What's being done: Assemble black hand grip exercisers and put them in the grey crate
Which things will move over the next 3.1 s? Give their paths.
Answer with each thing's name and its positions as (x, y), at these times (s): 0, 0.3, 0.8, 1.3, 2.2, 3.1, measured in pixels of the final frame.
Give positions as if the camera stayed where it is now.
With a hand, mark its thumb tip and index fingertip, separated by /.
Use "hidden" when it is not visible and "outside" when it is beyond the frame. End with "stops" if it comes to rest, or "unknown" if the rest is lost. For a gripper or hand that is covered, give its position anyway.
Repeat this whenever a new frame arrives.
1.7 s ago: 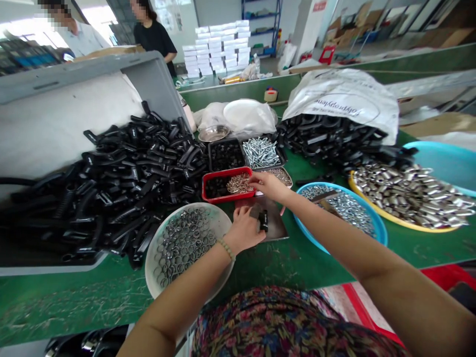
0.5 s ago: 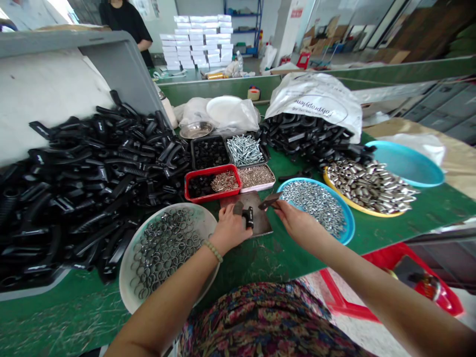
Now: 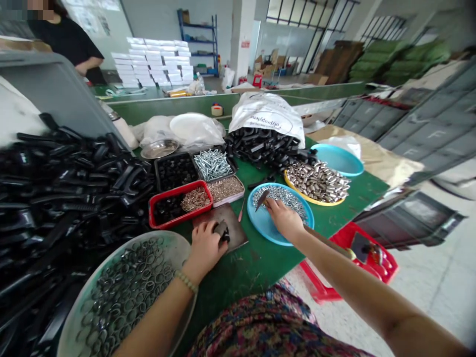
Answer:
black curved grip handle: (222, 231) (213, 225) (214, 227) (224, 218) (209, 234) (206, 235)
silver metal connector: hidden hidden hidden hidden (222, 246) (228, 234)
left hand: (223, 241)/(225, 228) (198, 216)/(211, 213) (220, 223)/(208, 211) (204, 218)/(213, 222) (216, 229)/(202, 220) (214, 234)/(202, 224)
right hand: (268, 211)/(266, 204) (309, 183)/(310, 184) (307, 186)/(306, 186) (238, 221)/(235, 216) (217, 241)/(219, 238) (231, 233)/(233, 228)

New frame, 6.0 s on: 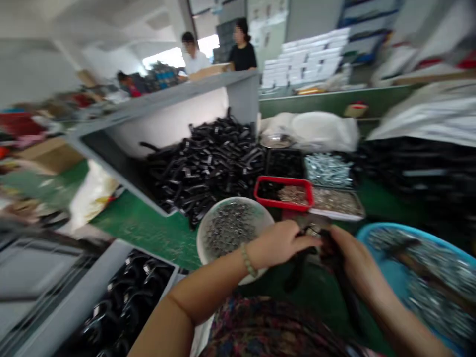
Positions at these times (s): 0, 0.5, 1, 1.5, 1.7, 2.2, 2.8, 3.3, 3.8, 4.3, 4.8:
wooden-handled hammer: (435, 283) (435, 283) (435, 283) (435, 283) (435, 283) (435, 283) (435, 283) outside (385, 247) (379, 249) (430, 244)
black curved grip handle: (299, 264) (296, 269) (301, 260) (298, 239) (298, 239) (298, 239) (310, 241) (316, 246) (318, 249) (316, 248) (302, 237)
black hooked grip handle: (346, 293) (373, 313) (329, 266) (303, 226) (303, 226) (303, 226) (315, 232) (320, 231) (317, 232) (313, 234) (318, 258)
silver metal connector: (313, 230) (322, 246) (311, 237) (325, 245) (325, 245) (325, 245) (331, 245) (331, 244) (331, 246) (331, 246) (317, 233)
left hand: (326, 241)/(322, 240) (326, 253)/(310, 252) (318, 242)/(315, 234) (300, 206)/(300, 208) (294, 191)/(296, 192) (296, 186)/(300, 187) (311, 235)/(317, 236) (316, 233)/(328, 221) (313, 252)/(320, 239) (311, 251)/(317, 235) (307, 238)/(300, 241)
right hand: (329, 225)/(325, 245) (336, 235)/(339, 257) (342, 219)/(320, 231) (303, 194)/(302, 197) (311, 195)/(310, 193) (344, 239)/(340, 241) (338, 239)/(337, 243) (415, 267)/(420, 257) (370, 253)/(364, 248) (373, 249)/(369, 247) (353, 210)/(353, 208)

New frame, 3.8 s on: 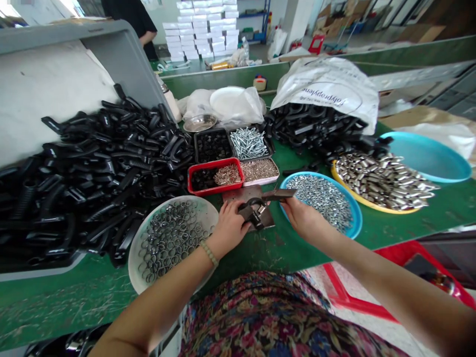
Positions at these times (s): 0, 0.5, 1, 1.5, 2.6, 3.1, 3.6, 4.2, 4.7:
wooden-handled hammer: (286, 201) (286, 200) (310, 181) (310, 181) (310, 181) (310, 181) (346, 217) (279, 199) (277, 197)
black curved grip handle: (253, 218) (252, 217) (240, 213) (239, 219) (243, 210) (243, 213) stops
black hooked grip handle: (249, 203) (247, 206) (254, 225) stops
silver metal connector: (261, 210) (261, 210) (250, 204) stops
left hand: (248, 225)/(251, 210) (247, 224)/(248, 208) (241, 215)/(237, 219) (256, 166)/(255, 169) (245, 212)/(244, 213) (245, 220)/(246, 218) stops
right hand: (281, 206)/(278, 204) (283, 202)/(282, 200) (268, 174)/(268, 172) (263, 169)/(261, 170) (257, 195)/(256, 196) (253, 197)/(251, 199) (285, 194)/(287, 181) (273, 206)/(266, 192) (269, 203)/(264, 189)

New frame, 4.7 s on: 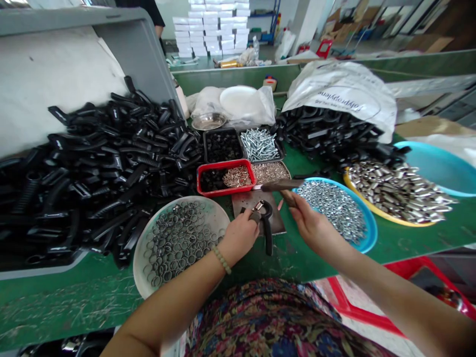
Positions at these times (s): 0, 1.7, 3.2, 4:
wooden-handled hammer: (292, 200) (322, 242) (303, 229) (340, 209)
left hand: (258, 224)/(258, 220) (265, 209)/(264, 209) (260, 230)/(259, 220) (223, 172)/(222, 170)
right hand: (287, 207)/(280, 193) (311, 224)/(305, 210) (297, 228)/(290, 214) (332, 211)/(333, 197)

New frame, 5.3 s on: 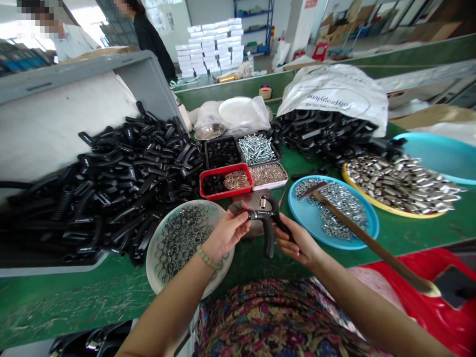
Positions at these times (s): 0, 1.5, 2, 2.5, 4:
black curved grip handle: (268, 230) (97, 285) (100, 301) stops
black hooked grip handle: (282, 224) hidden (121, 291) stops
silver metal connector: (263, 202) hidden (114, 267) stops
silver bolt: hidden hidden (275, 174) (252, 195) (247, 236)
small black adjustment knob: hidden hidden hidden (245, 193) (257, 245)
left hand: (249, 216)/(246, 210) (141, 233)/(138, 231) (223, 157)/(223, 156) (248, 196)/(248, 189) (232, 219)/(231, 217)
right hand: (280, 215)/(273, 224) (257, 154)/(260, 156) (268, 176)/(271, 181) (253, 198)/(251, 195) (263, 246)/(253, 244)

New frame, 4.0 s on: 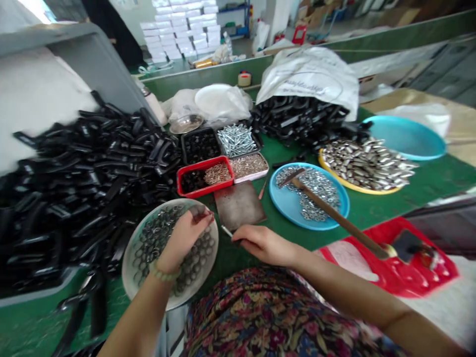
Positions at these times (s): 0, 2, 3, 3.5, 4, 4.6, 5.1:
silver bolt: (227, 232) hidden hidden hidden hidden (251, 212) (232, 223)
small black adjustment knob: (237, 240) hidden hidden hidden hidden (260, 219) (241, 235)
black curved grip handle: hidden hidden hidden hidden hidden (106, 194) (209, 240)

